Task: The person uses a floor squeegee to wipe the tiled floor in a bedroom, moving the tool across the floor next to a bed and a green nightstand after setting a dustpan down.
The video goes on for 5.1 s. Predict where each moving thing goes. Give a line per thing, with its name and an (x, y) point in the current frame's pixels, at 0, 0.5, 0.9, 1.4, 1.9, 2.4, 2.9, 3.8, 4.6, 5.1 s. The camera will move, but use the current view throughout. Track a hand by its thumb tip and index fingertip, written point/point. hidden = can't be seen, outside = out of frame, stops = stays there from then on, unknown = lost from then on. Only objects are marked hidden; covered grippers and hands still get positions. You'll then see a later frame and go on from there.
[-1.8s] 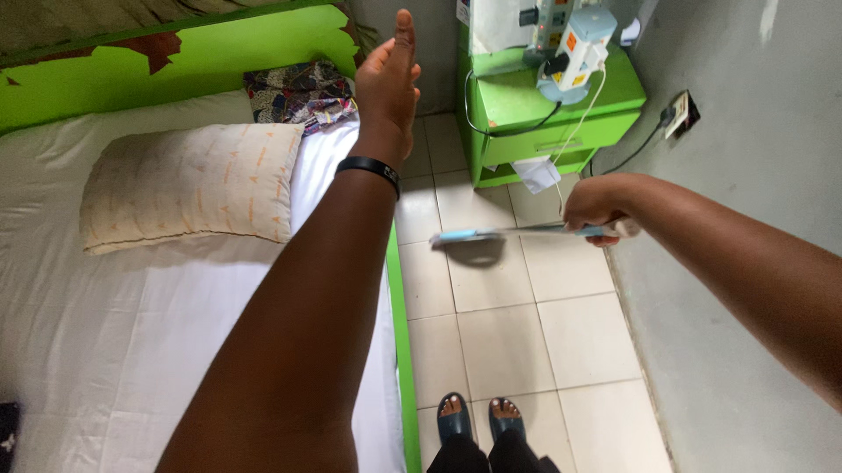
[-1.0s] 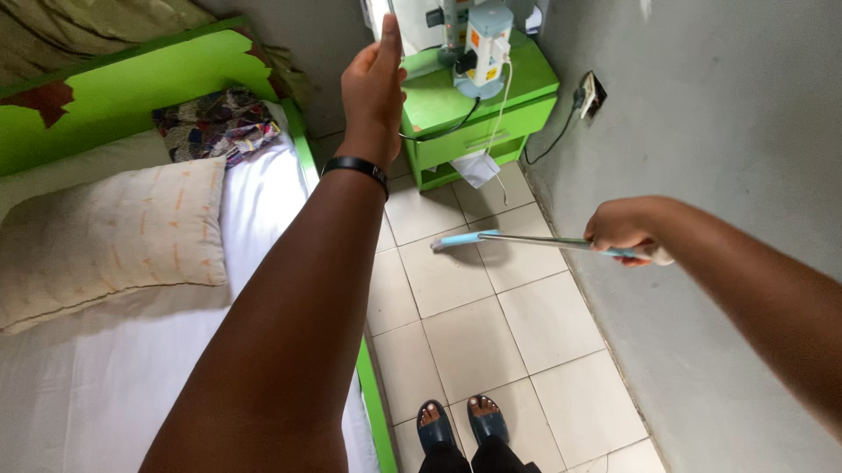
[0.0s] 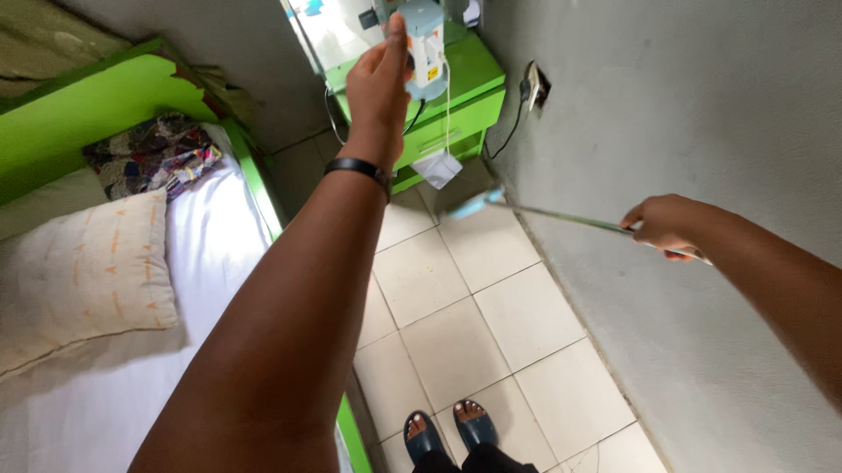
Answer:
blue floor squeegee with metal handle: (553, 214) (536, 213) (551, 219) (558, 230) (515, 211) (606, 297) (537, 238) (455, 233) (451, 221) (468, 234)
left hand: (398, 25)/(406, 45) (470, 48)/(466, 62) (509, 57)/(501, 77) (524, 67)/(512, 89) (510, 41)/(507, 69) (520, 55)/(505, 75) (505, 57)/(488, 75) (384, 56)/(383, 68) (331, 56)/(346, 67) (262, 22)/(289, 37)
right hand: (638, 239)/(625, 232) (616, 246)/(592, 239) (644, 262)/(622, 250) (645, 275)/(618, 263) (589, 260)/(567, 244) (705, 333)/(686, 325) (608, 287)/(587, 281) (520, 286)/(503, 271) (525, 258)/(523, 259) (534, 243)/(534, 257)

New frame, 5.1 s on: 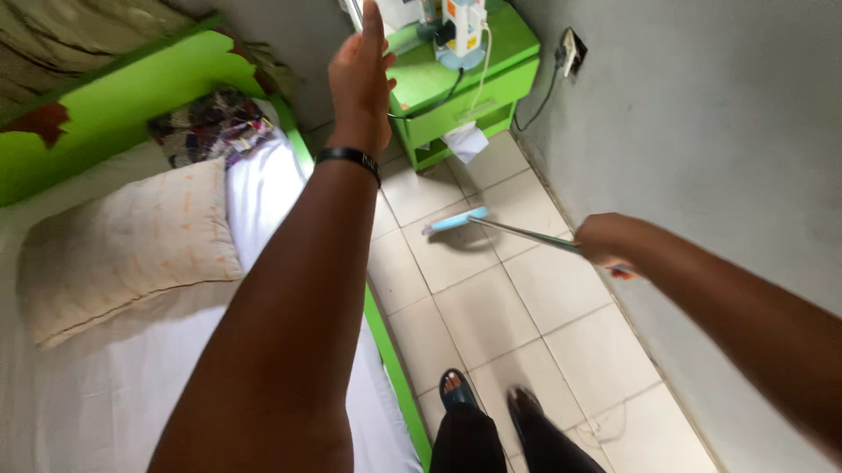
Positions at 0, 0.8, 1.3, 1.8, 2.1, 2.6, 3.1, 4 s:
blue floor squeegee with metal handle: (518, 233) (461, 260) (413, 218) (441, 253) (411, 223) (425, 255) (398, 191) (423, 200)
left hand: (369, 13)/(380, 30) (248, 84)/(274, 122) (284, 95)/(308, 125) (287, 99)/(320, 120) (290, 109)/(315, 140) (271, 140)/(304, 163) (282, 131)/(304, 140) (271, 129)/(295, 134)
right hand: (585, 247)/(583, 261) (524, 250)/(528, 252) (448, 241)/(451, 246) (497, 272)/(500, 275) (451, 263)/(454, 260) (466, 272)/(470, 273) (433, 223)/(436, 230) (461, 234)/(470, 240)

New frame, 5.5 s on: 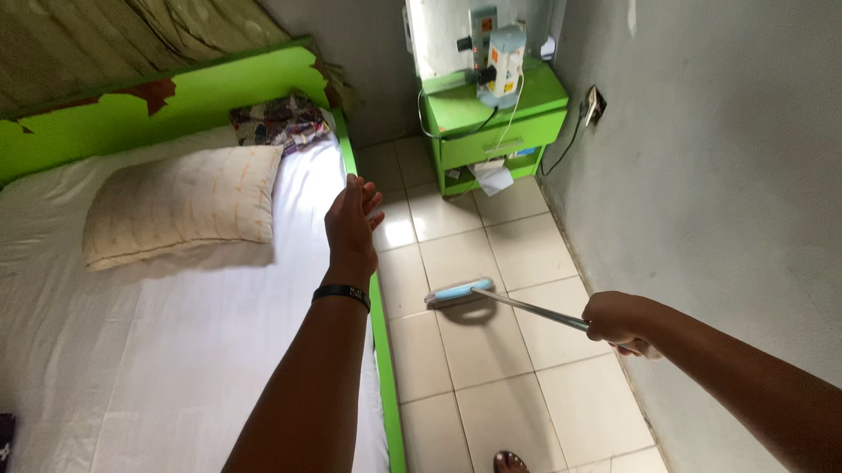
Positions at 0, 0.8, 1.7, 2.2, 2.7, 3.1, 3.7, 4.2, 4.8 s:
blue floor squeegee with metal handle: (526, 306) (500, 303) (451, 318) (443, 248) (441, 282) (441, 265) (446, 271) (439, 290) (419, 257)
left hand: (352, 179)/(363, 181) (359, 187)/(369, 192) (333, 199)/(345, 205) (342, 159)/(358, 168) (296, 176)/(323, 183) (394, 230)/(390, 228) (368, 210)/(372, 214) (294, 207)/(309, 212) (303, 210)/(318, 213)
right hand: (589, 334)/(587, 339) (557, 341)/(554, 336) (499, 354)/(502, 359) (471, 280)/(476, 282) (469, 309)/(474, 316) (465, 297)/(470, 304) (486, 283)/(489, 286) (481, 342)/(482, 346) (443, 291)/(451, 296)

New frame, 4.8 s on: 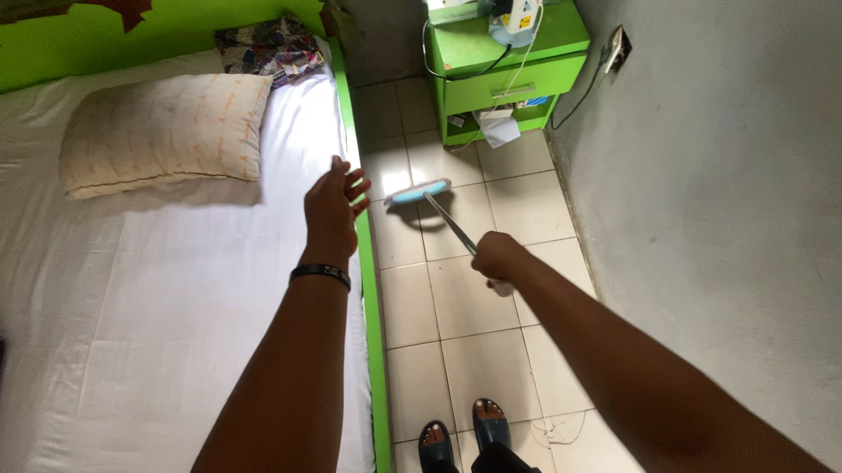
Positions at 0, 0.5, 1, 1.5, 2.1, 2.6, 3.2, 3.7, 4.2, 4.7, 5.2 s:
blue floor squeegee with metal handle: (450, 223) (501, 272) (458, 239) (477, 313) (462, 246) (538, 277) (531, 271) (567, 287) (578, 315) (601, 299) (620, 342)
left hand: (336, 159)/(350, 164) (351, 156)/(361, 162) (358, 137)/(371, 146) (342, 127)/(356, 139) (372, 114)/(384, 132) (418, 89)/(424, 107) (428, 98)/(432, 116) (518, 132)/(511, 146) (514, 158)/(505, 170) (587, 167)/(571, 180) (569, 176)/(554, 187)
right hand: (473, 262)/(480, 269) (549, 315)/(561, 324) (492, 281)/(501, 284) (538, 344)/(529, 334) (499, 285)/(498, 282) (591, 303)/(587, 299) (565, 307)/(571, 311) (606, 333)/(604, 330) (624, 370)/(620, 369) (637, 343)/(631, 351) (683, 395)/(681, 396)

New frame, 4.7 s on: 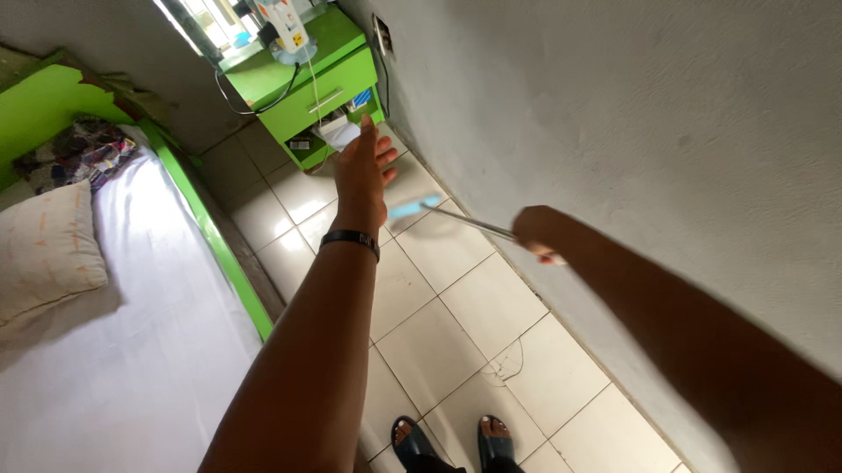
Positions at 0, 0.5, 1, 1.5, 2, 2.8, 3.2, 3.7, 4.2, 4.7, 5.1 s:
blue floor squeegee with metal handle: (467, 221) (502, 247) (495, 228) (470, 231) (511, 238) (493, 260) (424, 219) (455, 243) (406, 220) (462, 257) (392, 237)
left hand: (364, 120)/(376, 134) (356, 135)/(367, 147) (357, 122)/(368, 134) (327, 131)/(341, 140) (297, 122)/(316, 134) (295, 130)/(312, 138) (289, 128)/(307, 137) (269, 140)/(292, 148) (263, 138)/(288, 147) (239, 156)/(267, 160) (226, 159)/(257, 162)
right hand: (509, 242)/(511, 250) (563, 264)/(565, 264) (565, 230)/(562, 227) (518, 254)/(514, 245) (580, 244)/(564, 241) (557, 264)/(547, 266) (490, 234)/(481, 236) (528, 261)/(518, 261) (467, 242)/(460, 244) (532, 252)/(529, 258) (452, 250)/(452, 252)

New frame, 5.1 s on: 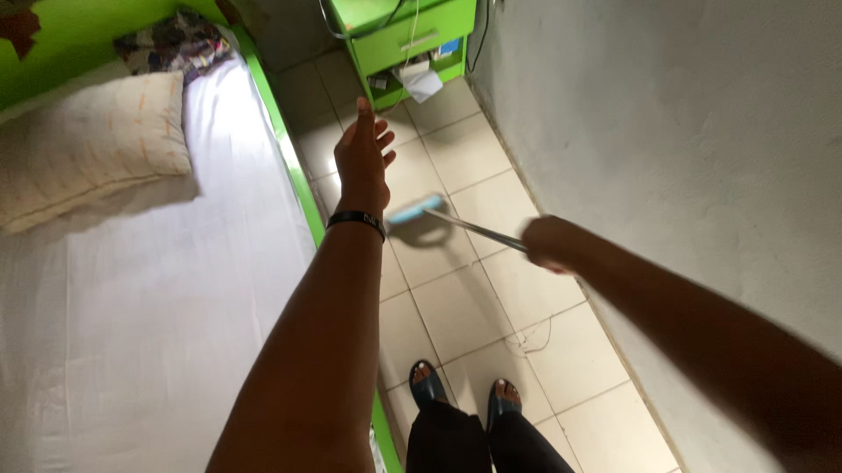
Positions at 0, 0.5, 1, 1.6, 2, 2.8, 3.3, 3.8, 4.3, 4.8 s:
blue floor squeegee with metal handle: (474, 229) (492, 253) (422, 190) (477, 236) (400, 213) (517, 256) (545, 186) (579, 112) (623, 102) (696, 61)
left hand: (362, 105)/(378, 118) (349, 107)/(363, 120) (318, 126)/(334, 137) (305, 184)/(324, 191) (282, 177)/(302, 183) (302, 126)/(326, 134) (393, 54)/(405, 77) outside outside outside
right hand: (531, 259)/(528, 262) (556, 276)/(555, 279) (471, 227)/(472, 228) (535, 251)/(535, 258) (442, 240)/(450, 243) (588, 268)/(583, 268) (572, 143)/(559, 155) outside/(609, 24) (702, 37)/(681, 52) (772, 17)/(751, 35)

